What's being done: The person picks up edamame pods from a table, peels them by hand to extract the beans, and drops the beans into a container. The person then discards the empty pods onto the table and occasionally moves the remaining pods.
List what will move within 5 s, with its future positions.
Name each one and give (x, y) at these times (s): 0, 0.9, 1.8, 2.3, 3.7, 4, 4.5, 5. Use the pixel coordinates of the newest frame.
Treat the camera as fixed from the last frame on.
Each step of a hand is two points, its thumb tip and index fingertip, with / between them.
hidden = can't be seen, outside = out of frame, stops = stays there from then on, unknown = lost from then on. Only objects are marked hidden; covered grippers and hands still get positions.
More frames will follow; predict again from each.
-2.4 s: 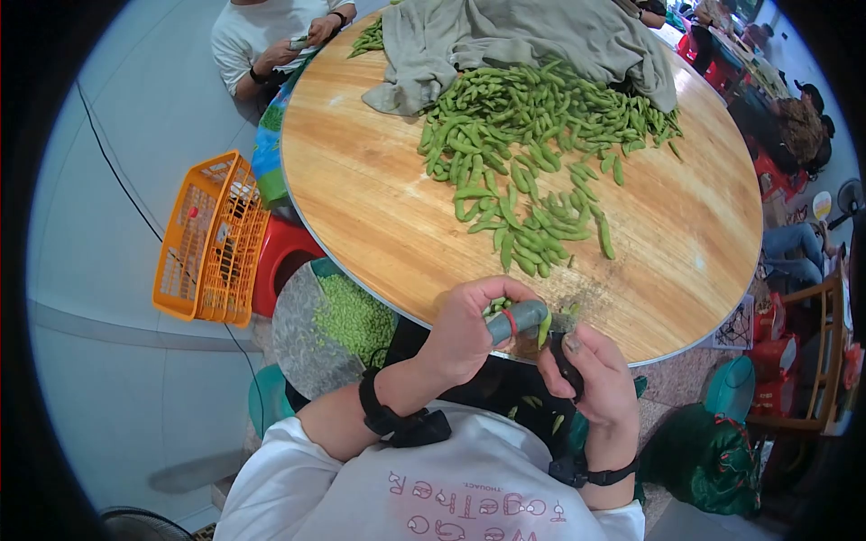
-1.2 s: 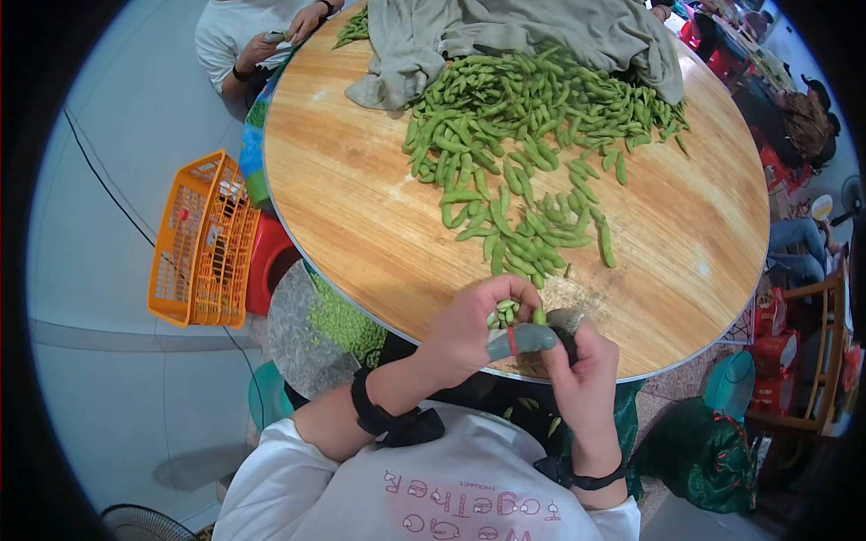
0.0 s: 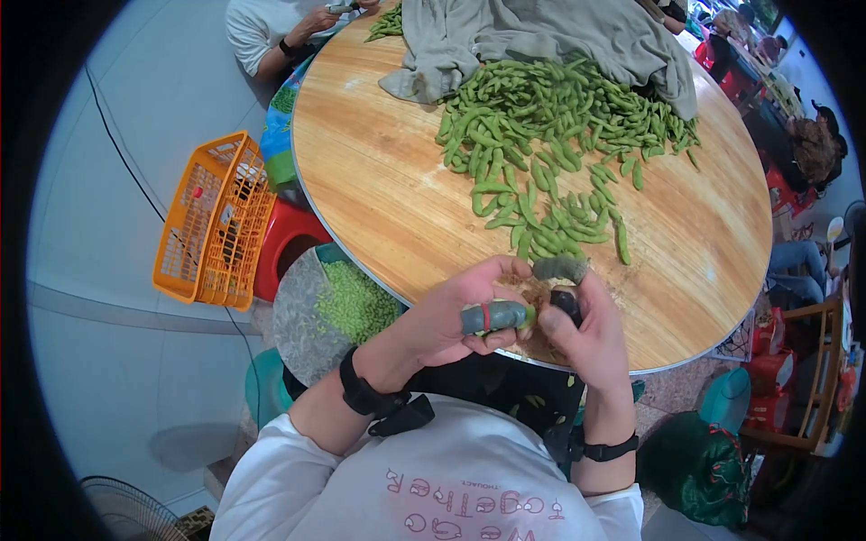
green edamame pod: hidden hidden hidden (576, 278) (571, 273) (577, 294) (544, 311) (558, 305)
handful of shelled green beans: hidden (499, 290) (509, 295) (522, 311) hidden (513, 309) (504, 300) (524, 302)
left hand: (511, 307)/(533, 274) (518, 281)/(537, 274) (542, 304)/(543, 295) (547, 331)/(554, 315) (520, 325)/(542, 284) (534, 327)/(556, 312) (539, 314)/(537, 302) (555, 329)/(556, 307)
right hand: (543, 306)/(549, 273) (546, 316)/(561, 304) (566, 324)/(558, 347) (566, 329)/(556, 343) (575, 293)/(596, 283) (584, 299)/(582, 300) (563, 325)/(556, 350) (564, 319)/(551, 327)

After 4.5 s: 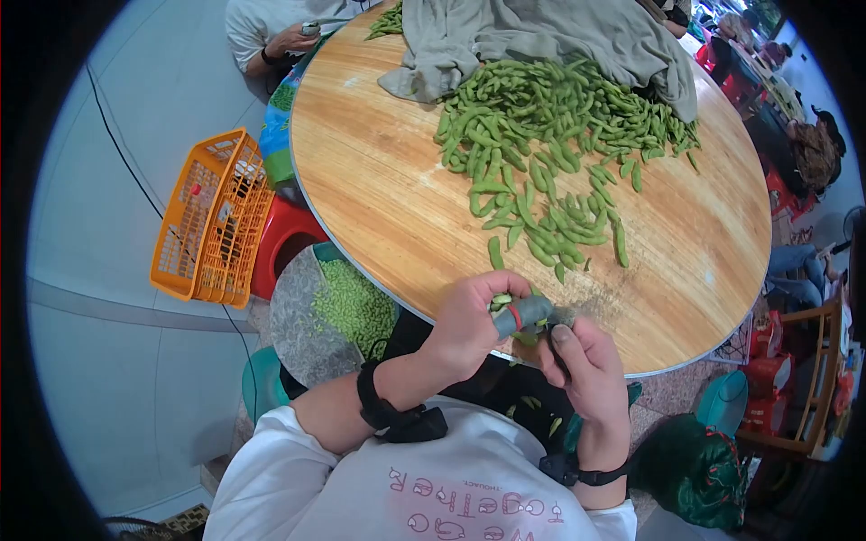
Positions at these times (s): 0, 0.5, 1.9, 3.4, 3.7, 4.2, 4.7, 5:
green edamame pod: hidden hidden (534, 311) (555, 324) (542, 310) (533, 324) (525, 338) (525, 338)
handful of shelled green beans: (501, 302) (521, 304) (488, 287) (522, 296) (518, 304) (364, 276) (269, 257) hidden
left hand: (536, 316)/(533, 304) (552, 331)/(553, 309) (525, 303)/(526, 286) (549, 314)/(562, 301) (544, 321)/(556, 303) (511, 340)/(556, 308) (288, 251)/(287, 238) (264, 263)/(258, 236)
right hand: (560, 328)/(552, 352) (560, 321)/(547, 329) (548, 317)/(544, 341) (558, 325)/(562, 334) (551, 323)/(556, 341) (549, 322)/(544, 322) (589, 265)/(598, 257) (595, 266)/(604, 258)

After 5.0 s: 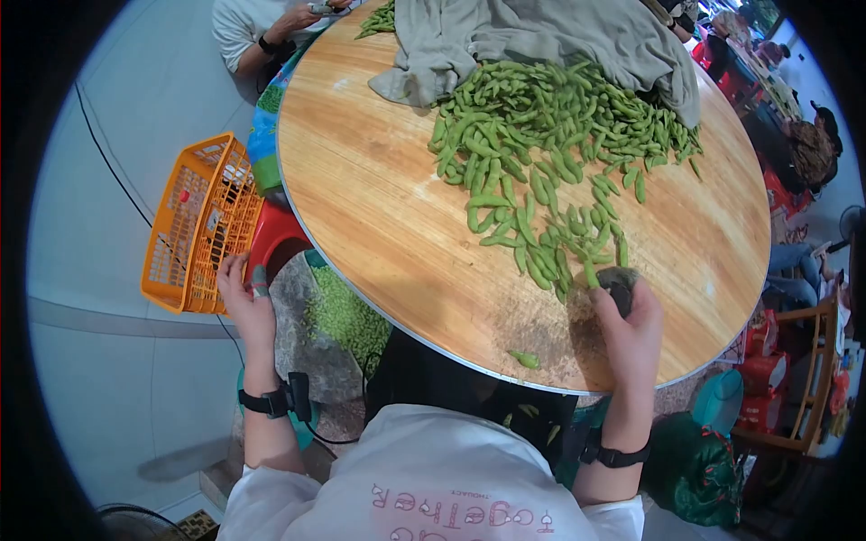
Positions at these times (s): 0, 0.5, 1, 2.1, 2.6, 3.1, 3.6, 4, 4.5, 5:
green edamame pod: (590, 275) (568, 323) (576, 352) hidden hidden hidden hidden hidden hidden hidden
green edamame pod: hidden hidden hidden (553, 293) (529, 318) (507, 308) hidden hidden hidden hidden
green edamame pod: hidden hidden hidden hidden hidden hidden hidden hidden (619, 275) (568, 312)
handful of shelled green beans: hidden hidden hidden hidden hidden hidden (466, 284) (485, 287) (511, 291) (539, 295)
left hand: (254, 281)/(246, 252) (562, 332)/(566, 314) (584, 349)/(586, 337) (533, 314)/(549, 286) (524, 307)/(530, 303) (501, 298)/(506, 290) (490, 308)/(496, 286) (489, 265)/(501, 265) (529, 331)/(557, 306) (568, 320)/(564, 293)
right hand: (599, 288)/(608, 279) (597, 335)/(577, 350) (582, 348)/(577, 365) (557, 316)/(558, 314) (544, 316)/(529, 329) (528, 312)/(510, 333) (506, 309)/(501, 322) (531, 304)/(536, 304) (618, 296)/(616, 291) (589, 339)/(579, 364)

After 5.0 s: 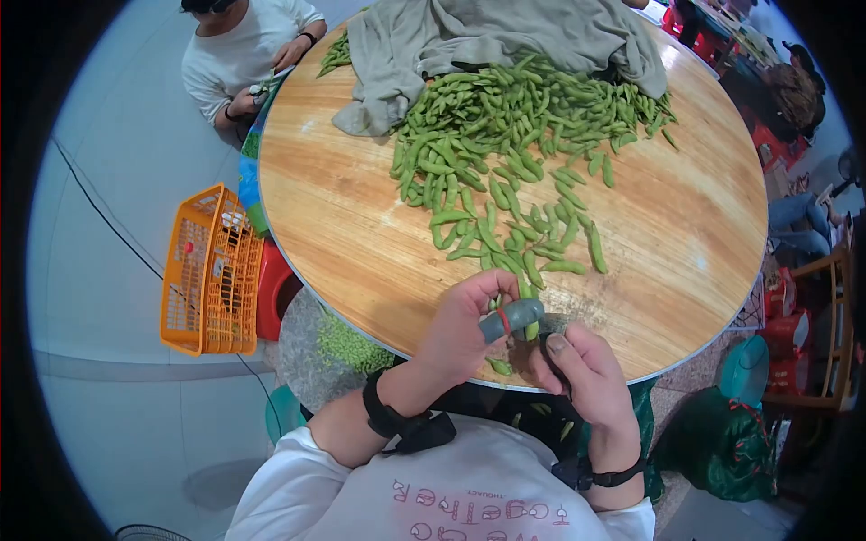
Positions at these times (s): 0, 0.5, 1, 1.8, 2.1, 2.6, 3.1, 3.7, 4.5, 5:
green edamame pod: (530, 315) (517, 318) (514, 314) (504, 410) hidden hidden hidden hidden hidden hidden
green edamame pod: (563, 266) (563, 266) (563, 266) (560, 265) (544, 321) (524, 344) (532, 351) (545, 307) (476, 429) hidden
handful of shelled green beans: (495, 303) (494, 323) hidden hidden hidden (482, 323) hidden hidden (457, 299) (482, 316)
left hand: (528, 324)/(522, 298) (524, 356)/(527, 338) (518, 337)/(539, 296) (492, 329)/(500, 303) (524, 325)/(541, 305) (521, 342)/(509, 328) (510, 335)/(520, 339) (532, 299)/(545, 289) (485, 303)/(494, 275) (515, 332)/(520, 311)
right hand: (553, 340)/(547, 365) (535, 341)/(531, 358) (543, 323)/(549, 320) (570, 289)/(584, 268) (562, 331)/(548, 338) (546, 350)/(533, 371) (549, 353)/(533, 368) (557, 323)/(555, 325) (544, 287)/(558, 287) (566, 316)/(560, 317)

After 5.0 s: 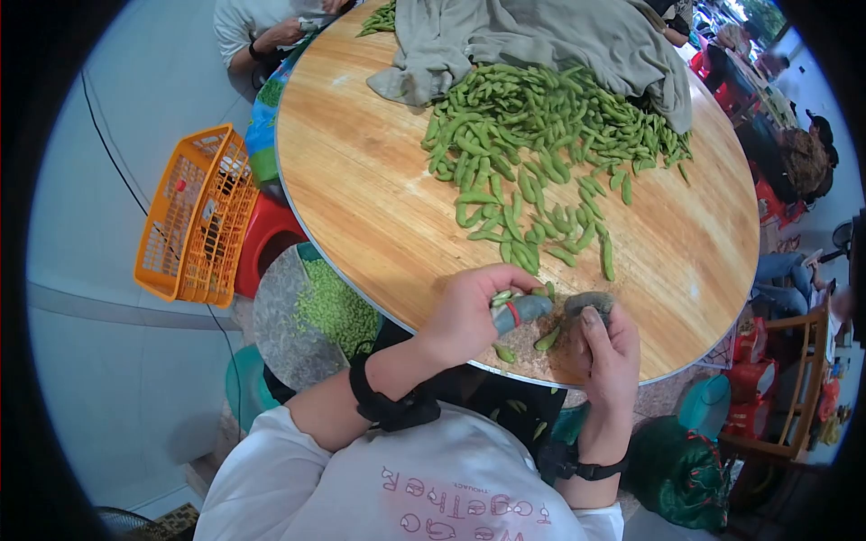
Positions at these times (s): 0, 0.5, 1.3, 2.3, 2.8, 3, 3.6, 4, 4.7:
green edamame pod: (544, 292) (536, 322) (544, 306) (546, 358) hidden hidden hidden hidden hidden
green edamame pod: hidden hidden hidden hidden (551, 303) (550, 303) (538, 302) (522, 303) (516, 360)
handful of shelled green beans: (501, 299) (507, 298) (520, 305) (507, 342) (509, 300) (512, 292) (511, 308) (497, 313) (494, 311)
left hand: (532, 319)/(539, 299) (545, 314)/(542, 305) (555, 334)/(550, 309) (540, 376)/(561, 298) (540, 319)/(547, 289) (543, 310)/(542, 299) (543, 325)/(550, 310) (524, 333)/(530, 311) (490, 344)/(511, 332)
right hand: (583, 311)/(576, 311) (560, 336)/(545, 355) (554, 330)/(541, 336) (550, 336)/(548, 308) (573, 307)/(561, 311) (574, 320)/(555, 336) (553, 333)/(546, 349) (536, 331)/(526, 338) (521, 288)/(546, 298)

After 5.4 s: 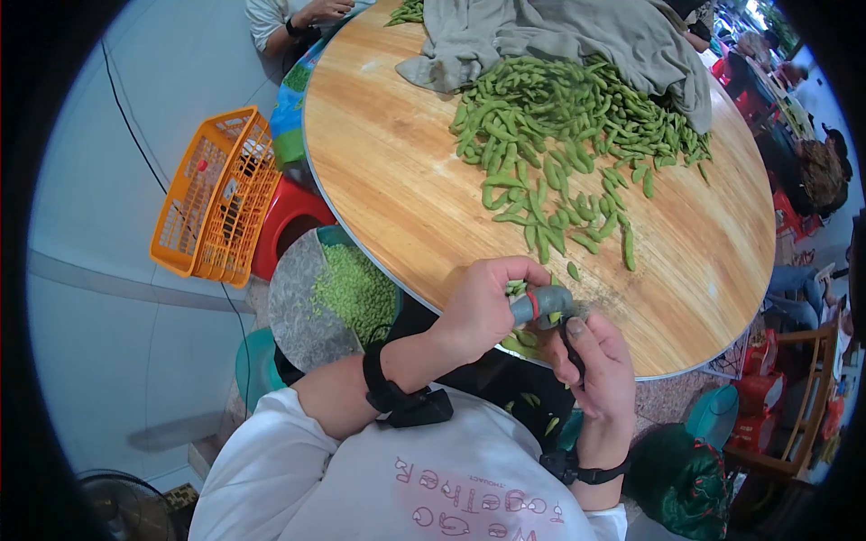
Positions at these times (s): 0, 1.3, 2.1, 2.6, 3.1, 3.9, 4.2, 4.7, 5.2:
green edamame pod: (553, 314) (555, 300) (550, 318) (548, 282) (533, 317) hidden hidden hidden hidden
green edamame pod: hidden hidden (583, 240) (583, 240) (577, 243) (555, 304) (560, 319) (565, 268) hidden
handful of shelled green beans: (516, 288) (511, 279) hidden hidden hidden hidden (523, 292) (537, 274) (555, 295)
left hand: (548, 305)/(552, 296) (535, 299)/(551, 273) (546, 311)/(558, 305) (539, 302)/(558, 282) (521, 296)/(551, 286) (541, 306)/(563, 285) (549, 312)/(567, 298) (567, 286)/(577, 270) (566, 308)/(591, 252)
right hand: (574, 321)/(558, 328) (569, 294)/(552, 297) (561, 320)/(556, 335) (576, 287)/(578, 289) (587, 264)/(601, 268) (579, 311)/(564, 327) (576, 317)/(560, 324) (581, 289)/(573, 287) (581, 278)/(578, 268)

